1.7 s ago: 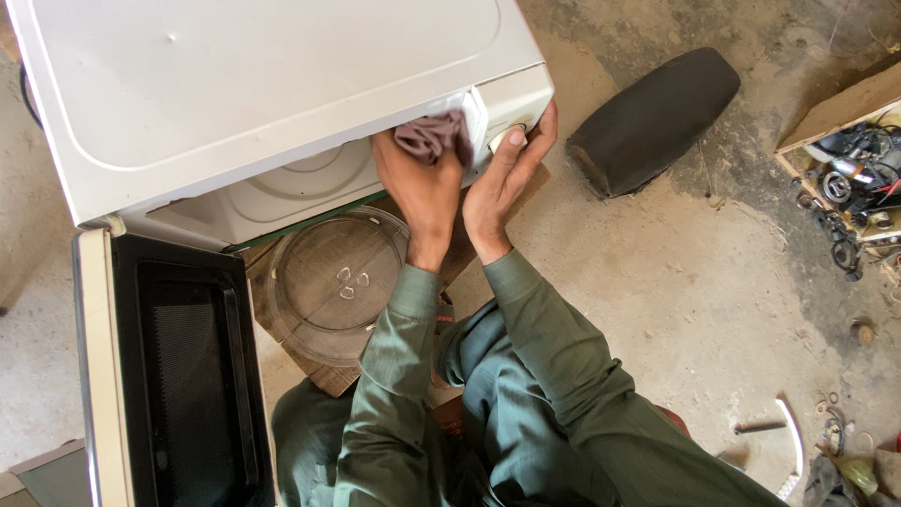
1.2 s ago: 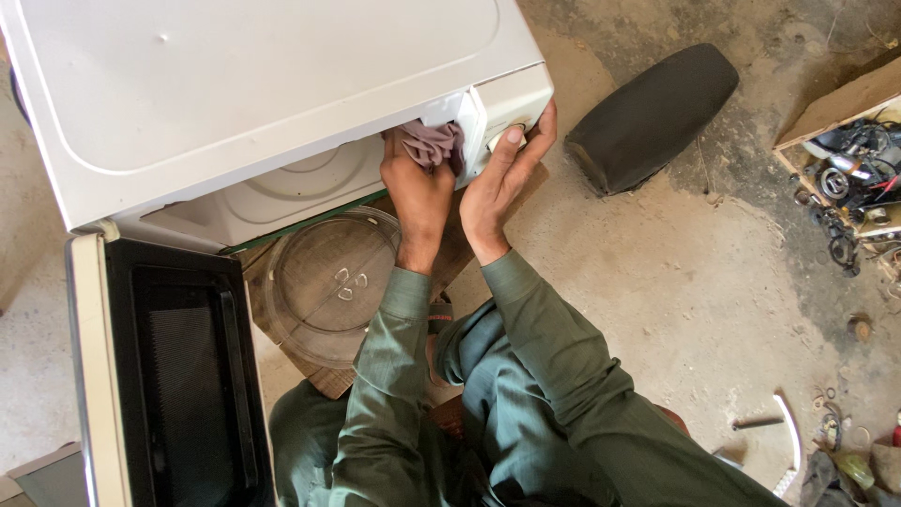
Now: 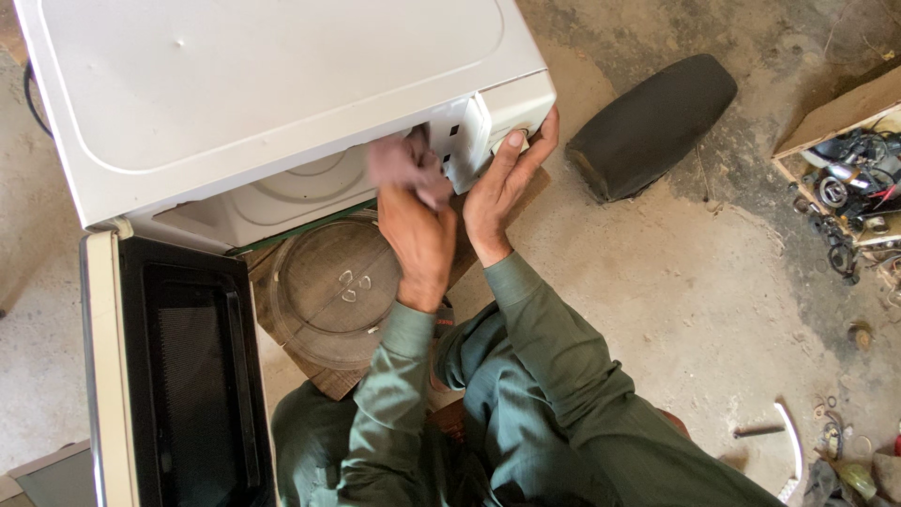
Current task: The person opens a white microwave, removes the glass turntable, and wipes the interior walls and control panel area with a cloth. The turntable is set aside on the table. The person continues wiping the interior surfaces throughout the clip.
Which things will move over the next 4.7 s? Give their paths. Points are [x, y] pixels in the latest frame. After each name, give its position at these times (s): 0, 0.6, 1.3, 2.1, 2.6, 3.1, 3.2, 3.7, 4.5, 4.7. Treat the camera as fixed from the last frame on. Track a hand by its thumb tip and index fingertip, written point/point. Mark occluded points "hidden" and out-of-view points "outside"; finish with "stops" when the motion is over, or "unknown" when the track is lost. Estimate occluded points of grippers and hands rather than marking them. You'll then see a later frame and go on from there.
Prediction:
pink cloth: [408, 168] [472, 141] [305, 200] [370, 170] [500, 111] [454, 178] [456, 193] [470, 145] [467, 161] [469, 139]
left hand: [431, 184]/[405, 156] [500, 160]/[460, 110] [316, 180]/[255, 167] [399, 161]/[359, 131] [543, 158]/[516, 130] [453, 193]/[456, 166] [453, 195]/[454, 172] [469, 153]/[460, 132] [464, 170]/[458, 152] [470, 152]/[460, 131]
right hand: [517, 136]/[549, 105] [484, 140]/[544, 108] [515, 147]/[556, 109] [540, 146]/[546, 102] [543, 149]/[538, 103] [552, 146]/[542, 106] [553, 146]/[544, 106] [552, 144]/[538, 104] [567, 143]/[538, 103] [572, 144]/[533, 103]

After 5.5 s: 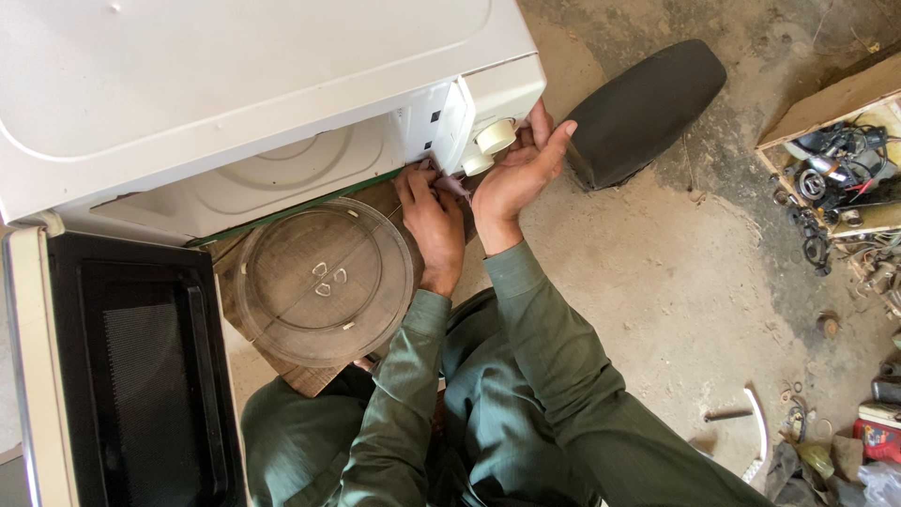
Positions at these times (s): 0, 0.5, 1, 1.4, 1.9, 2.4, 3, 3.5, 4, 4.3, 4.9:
pink cloth: [448, 182] [455, 183] [474, 126] [446, 174] [362, 148] [310, 175] [343, 153] [236, 190] [261, 176] [333, 159] [320, 158]
left hand: [438, 187]/[431, 174] [443, 189]/[438, 173] [473, 131]/[459, 117] [443, 181]/[433, 164] [373, 175]/[373, 135] [283, 190]/[297, 176] [298, 222]/[278, 231] [293, 222]/[274, 223] [290, 215]/[260, 219] [292, 210]/[260, 219] [275, 211]/[261, 212]
right hand: [573, 131]/[532, 90] [573, 128]/[533, 90] [569, 129]/[519, 89] [568, 127]/[531, 91] [389, 228]/[376, 180] [353, 200]/[319, 161] [339, 182]/[328, 140] [232, 177]/[232, 173] [267, 165]/[252, 149] [333, 179]/[315, 131] [342, 184]/[320, 165]

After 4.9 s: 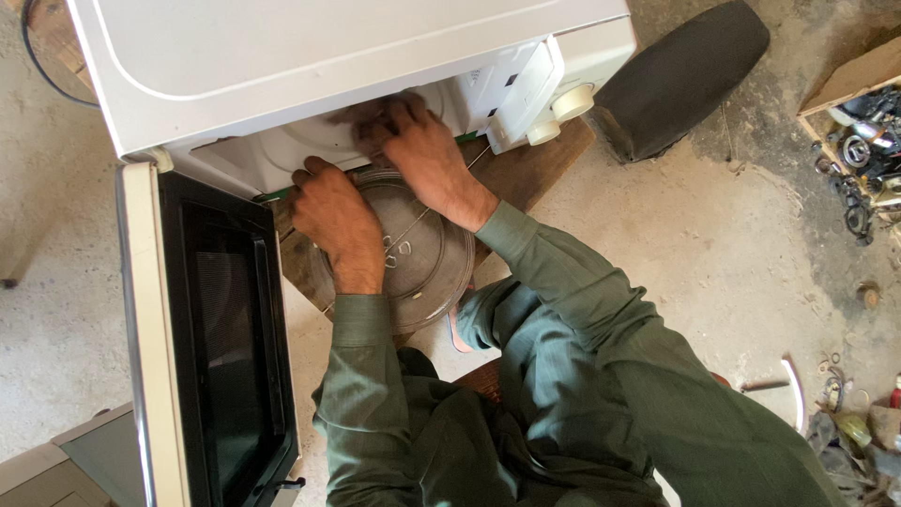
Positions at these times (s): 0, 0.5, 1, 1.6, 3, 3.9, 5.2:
pink cloth: [376, 124] [392, 117] [413, 102] [412, 112] hidden [289, 150] [271, 125]
left hand: [330, 178]/[317, 178] [352, 178]/[325, 165] [356, 175]/[330, 166] [352, 173]/[330, 164] [346, 180]/[331, 163] [361, 182]/[335, 159] [337, 184]/[321, 187]
right hand: [396, 151]/[375, 131] [398, 144]/[391, 120] [413, 137]/[409, 115] [403, 141]/[410, 122] [397, 81]/[395, 71] [331, 143]/[312, 141] [272, 102]/[258, 87]

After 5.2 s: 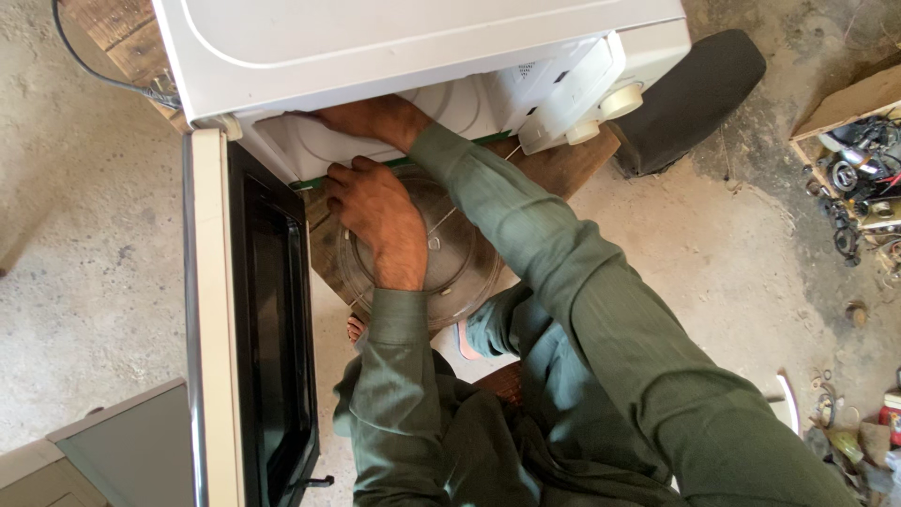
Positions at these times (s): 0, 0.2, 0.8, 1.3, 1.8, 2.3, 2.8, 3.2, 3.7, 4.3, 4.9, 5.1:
pink cloth: [303, 115] [300, 119] [290, 133] [292, 127] [333, 118] [376, 108] [422, 98] [433, 121] [469, 103] [475, 112] [479, 94] [480, 95]
left hand: [368, 176]/[353, 177] [371, 176]/[356, 177] [377, 177]/[345, 169] [358, 170]/[350, 171] [379, 183]/[348, 163] [358, 173]/[346, 160] [403, 147]/[369, 127] [414, 136]/[410, 121] [461, 78]/[458, 61] [468, 94]/[462, 75] [445, 50]/[462, 60] [453, 52]/[477, 68]
right hand: [307, 92]/[292, 76] [324, 69]/[309, 47] [334, 162]/[294, 151] [306, 121]/[274, 87] [301, 73]/[289, 46] [429, 79]/[431, 67] [430, 134]/[420, 97] [630, 128]/[628, 106] [625, 98]/[591, 81] [623, 106]/[580, 94] [620, 110]/[587, 98] [623, 106]/[578, 98]

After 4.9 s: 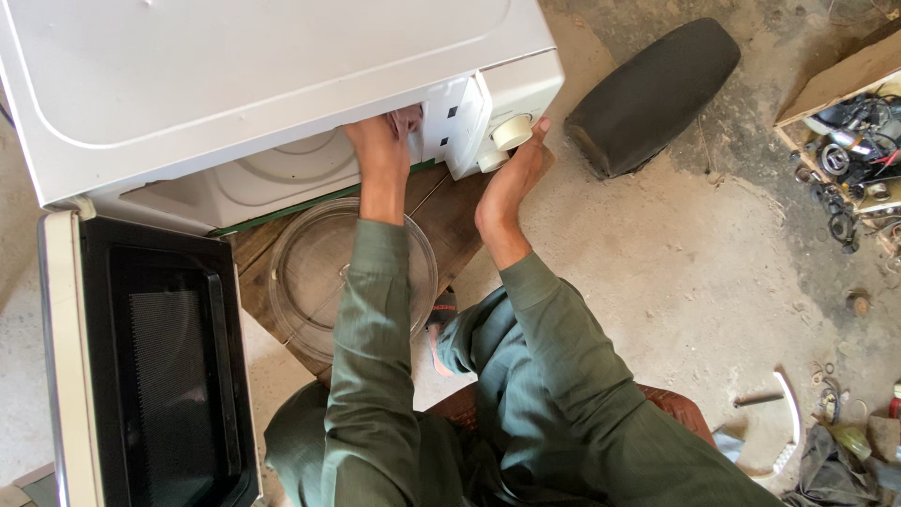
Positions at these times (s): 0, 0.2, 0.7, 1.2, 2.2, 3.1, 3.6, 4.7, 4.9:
pink cloth: [405, 118] [410, 118] [435, 127] [411, 112] [418, 145] [416, 151] [425, 143] [396, 151] [364, 155]
left hand: [364, 78]/[382, 87] [376, 77]/[403, 92] [402, 118]/[410, 90] [400, 99]/[410, 108] [404, 131]/[404, 142] [401, 150]/[398, 163] [403, 136]/[411, 140] [358, 130]/[355, 106] [324, 152]/[309, 119]
right hand: [545, 129]/[519, 114] [545, 125]/[507, 115] [544, 125]/[506, 118] [543, 125]/[514, 113] [537, 125]/[509, 108] [537, 123]/[500, 117] [540, 127]/[518, 120] [543, 125]/[521, 104] [544, 125]/[526, 101]

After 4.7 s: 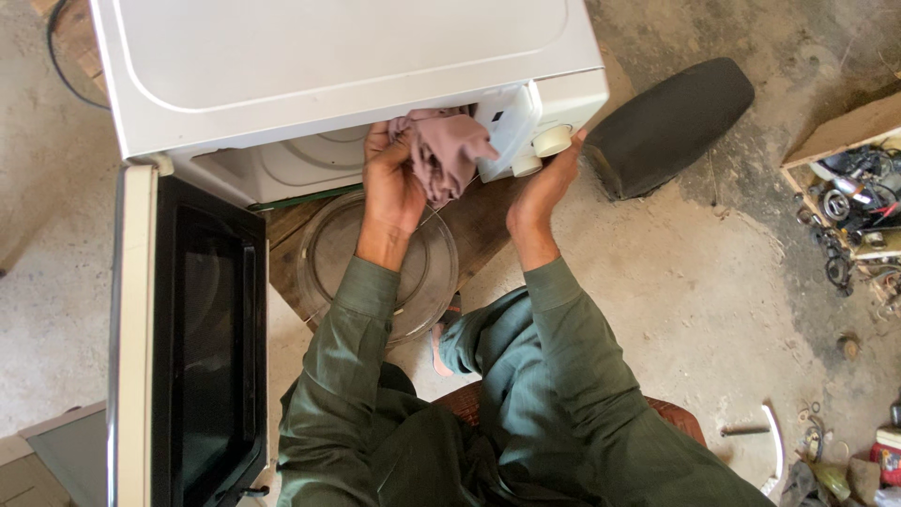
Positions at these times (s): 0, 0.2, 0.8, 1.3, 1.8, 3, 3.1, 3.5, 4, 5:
pink cloth: [445, 149] [410, 150] [287, 169] [379, 164] [373, 167] [443, 163] [431, 163] [350, 166] [376, 146] [408, 143]
left hand: [411, 126]/[413, 102] [372, 144]/[362, 111] [235, 150]/[256, 118] [330, 134]/[370, 113] [326, 130]/[359, 100] [410, 138]/[412, 105] [397, 139]/[390, 108] [310, 126]/[322, 119] [331, 132]/[324, 122] [370, 136]/[340, 129]

